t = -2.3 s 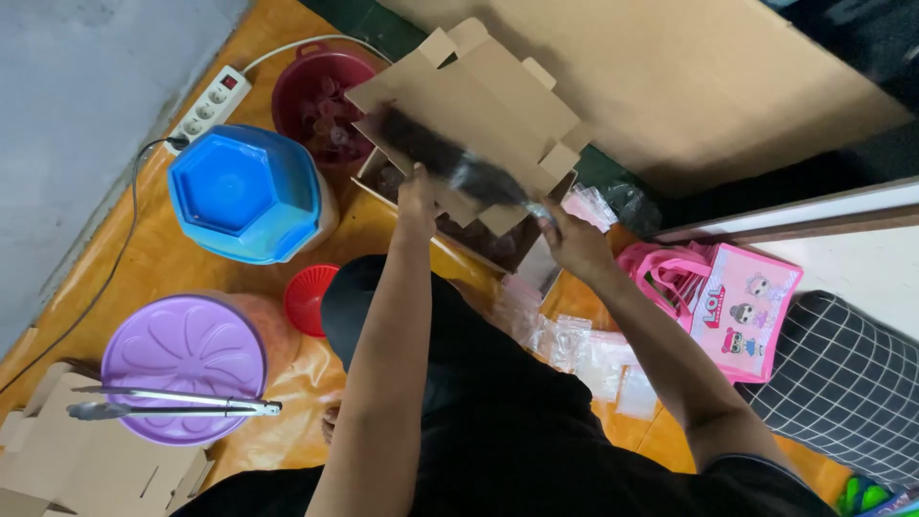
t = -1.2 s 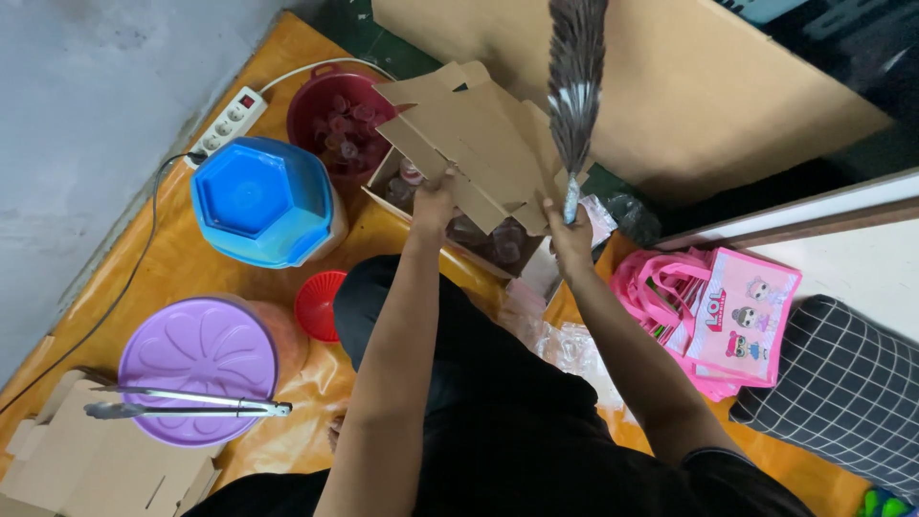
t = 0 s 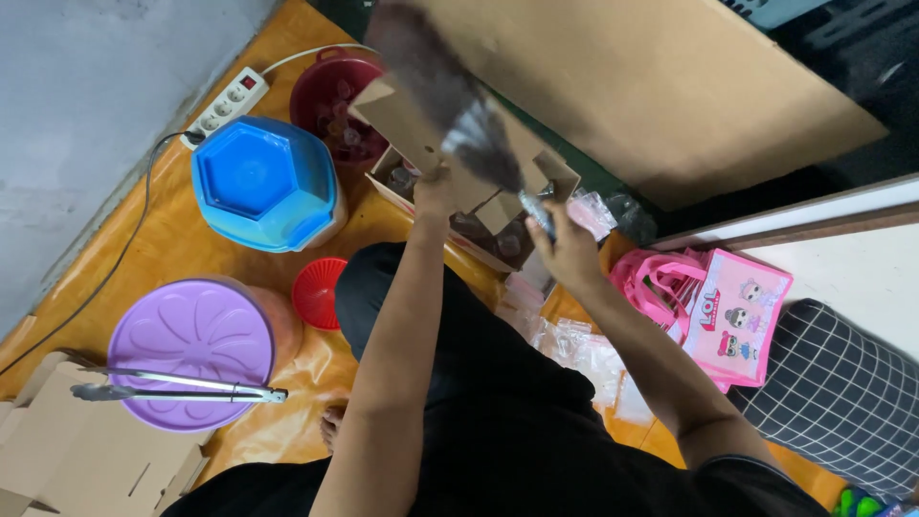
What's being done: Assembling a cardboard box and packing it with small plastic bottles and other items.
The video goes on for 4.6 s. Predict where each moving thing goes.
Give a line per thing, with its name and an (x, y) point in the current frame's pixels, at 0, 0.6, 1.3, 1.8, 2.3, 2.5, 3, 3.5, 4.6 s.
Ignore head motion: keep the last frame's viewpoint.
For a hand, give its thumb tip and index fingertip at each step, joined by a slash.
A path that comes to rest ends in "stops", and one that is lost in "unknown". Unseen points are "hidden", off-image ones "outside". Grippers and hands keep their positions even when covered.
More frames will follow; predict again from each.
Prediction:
brown folding cardboard box: (438, 144) (461, 146) (461, 142) (394, 79) (245, 219) (291, 293) (181, 343) (123, 414) (115, 417)
dark feather duster: (462, 118) (503, 135) (488, 153) (521, 177) (496, 168) stops
left hand: (446, 170)/(450, 178) (433, 182)/(441, 187) (442, 181)/(431, 169) (412, 139)/(411, 122) (211, 397)/(200, 330) (224, 468)/(252, 414) outside/(105, 461) outside/(25, 504) outside
right hand: (528, 225)/(542, 208) (561, 202)/(569, 207) (556, 209)/(564, 218) (505, 250)/(515, 260) (502, 183)/(469, 191) (469, 125)/(415, 129) (315, 255)/(291, 221) (314, 217)/(259, 251) (279, 358)/(248, 330)

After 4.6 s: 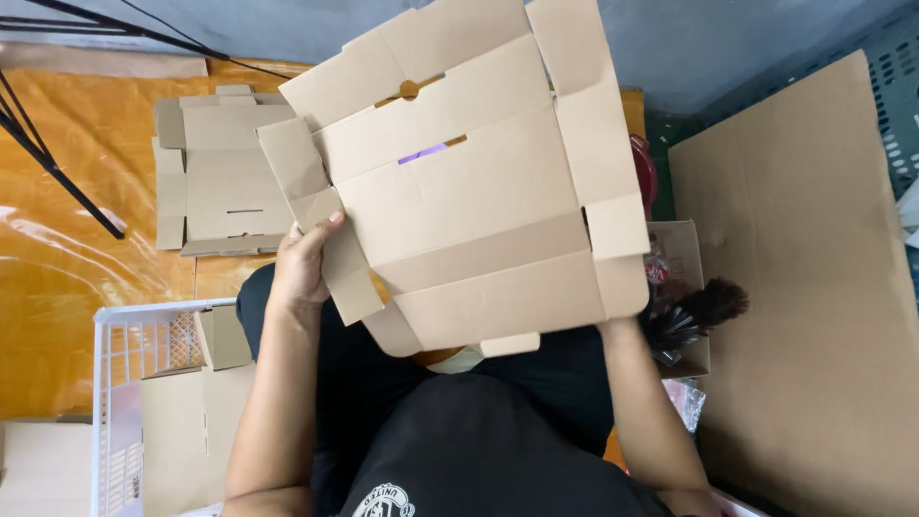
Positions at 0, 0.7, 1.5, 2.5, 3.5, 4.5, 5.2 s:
brown folding cardboard box: (459, 194) (478, 250) (475, 260) (472, 285) (463, 286) (405, 173) (433, 218)
left hand: (340, 209)/(329, 204) (356, 199)/(365, 192) (375, 190)/(366, 184) (370, 186)/(386, 195) (435, 213)/(432, 202) (353, 260)/(346, 236) (314, 235)/(337, 221)
right hand: (568, 269)/(561, 236) (588, 206)/(573, 184) (574, 198)/(571, 183) (569, 189)/(548, 185) (510, 193)/(508, 177) (470, 225)/(490, 183) (536, 220)/(509, 197)

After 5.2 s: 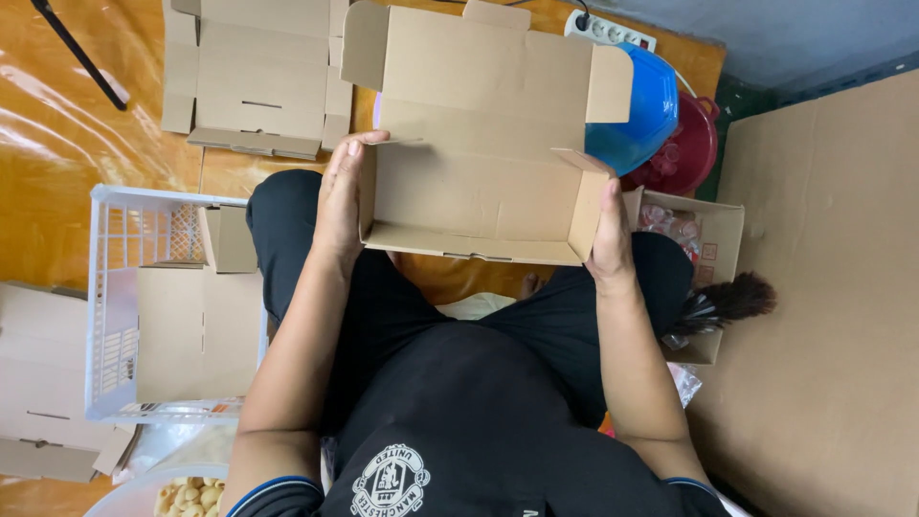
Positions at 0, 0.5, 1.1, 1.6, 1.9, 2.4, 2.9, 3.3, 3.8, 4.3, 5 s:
brown folding cardboard box: (485, 151) (478, 143) (495, 142) (482, 140) (483, 145) (493, 142) (495, 151) (488, 171) (480, 179) (483, 173) (518, 146)
left hand: (345, 145)/(372, 133) (362, 144)/(373, 143) (399, 111)/(397, 102) (388, 120)/(392, 113) (384, 120)/(394, 114) (378, 124)/(399, 120) (396, 131)/(405, 100) (388, 123)/(397, 116) (394, 138)/(397, 120) (396, 138)/(401, 115) (455, 146)/(443, 103)
right hand: (609, 176)/(579, 143) (596, 169)/(571, 155) (607, 154)/(606, 146) (603, 149)/(586, 141) (585, 156)/(584, 146) (582, 157)/(586, 140) (583, 174)/(581, 156) (594, 161)/(587, 147) (580, 162)/(579, 152) (577, 165)/(579, 147) (636, 184)/(628, 139)

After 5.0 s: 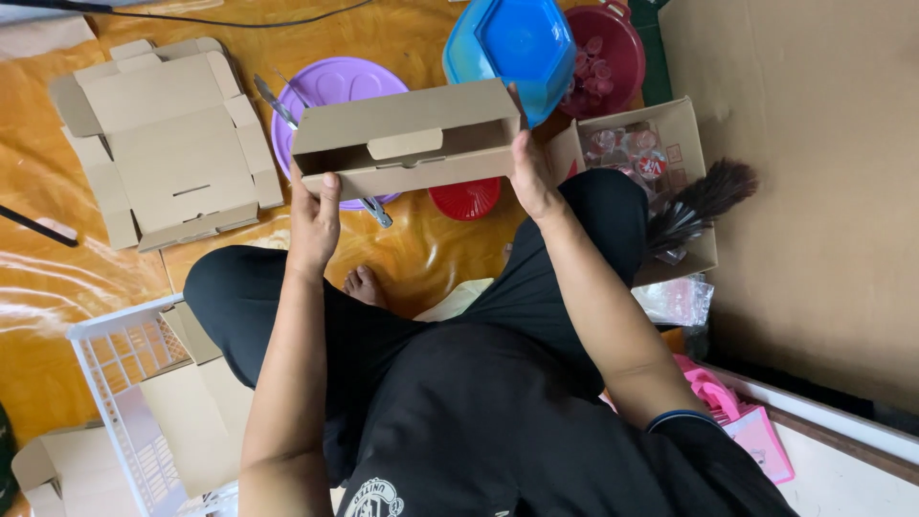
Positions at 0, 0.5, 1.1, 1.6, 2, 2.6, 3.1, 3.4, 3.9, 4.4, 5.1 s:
brown folding cardboard box: (409, 139) (406, 139) (432, 117) (512, 49) (526, 35) (522, 44) stops
left hand: (329, 172)/(308, 133) (327, 174)/(287, 125) (353, 152)/(312, 101) (440, 94)/(400, 35) (457, 68)/(428, 3) (445, 91)/(414, 33) (222, 165)/(254, 190) (245, 223)/(276, 220) (266, 165)/(270, 184) (302, 172)/(309, 184) (294, 204)/(299, 213)
right hand: (526, 134)/(506, 90) (493, 164)/(515, 86) (512, 138)/(539, 67) (576, 82)/(598, 43) (578, 72)/(616, 47) (604, 85)/(634, 70) (641, 160)/(635, 146) (589, 227)/(593, 225) (620, 246)/(615, 221) (631, 279)/(621, 253) (664, 306)/(663, 300)

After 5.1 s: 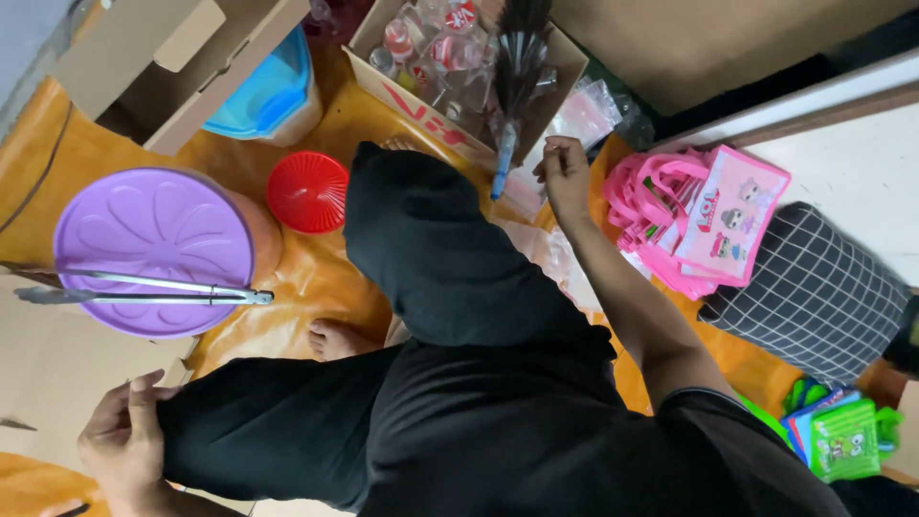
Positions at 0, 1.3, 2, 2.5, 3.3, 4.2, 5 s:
clear Vit water cup with red lid: hidden (434, 8) (111, 271) (123, 285) (123, 287) (196, 267) (177, 283)
left hand: (139, 378)/(158, 376) (97, 340)/(115, 337) (171, 274)/(65, 251) (175, 284)/(32, 284) (183, 295)/(66, 270) (151, 281)/(147, 223) (119, 278)/(134, 233)
right hand: (554, 148)/(550, 143) (447, 19)/(438, 5) (169, 273)/(74, 232) (146, 239)/(77, 219) (141, 276)/(83, 255) (166, 235)/(150, 219) (121, 261)/(126, 243)

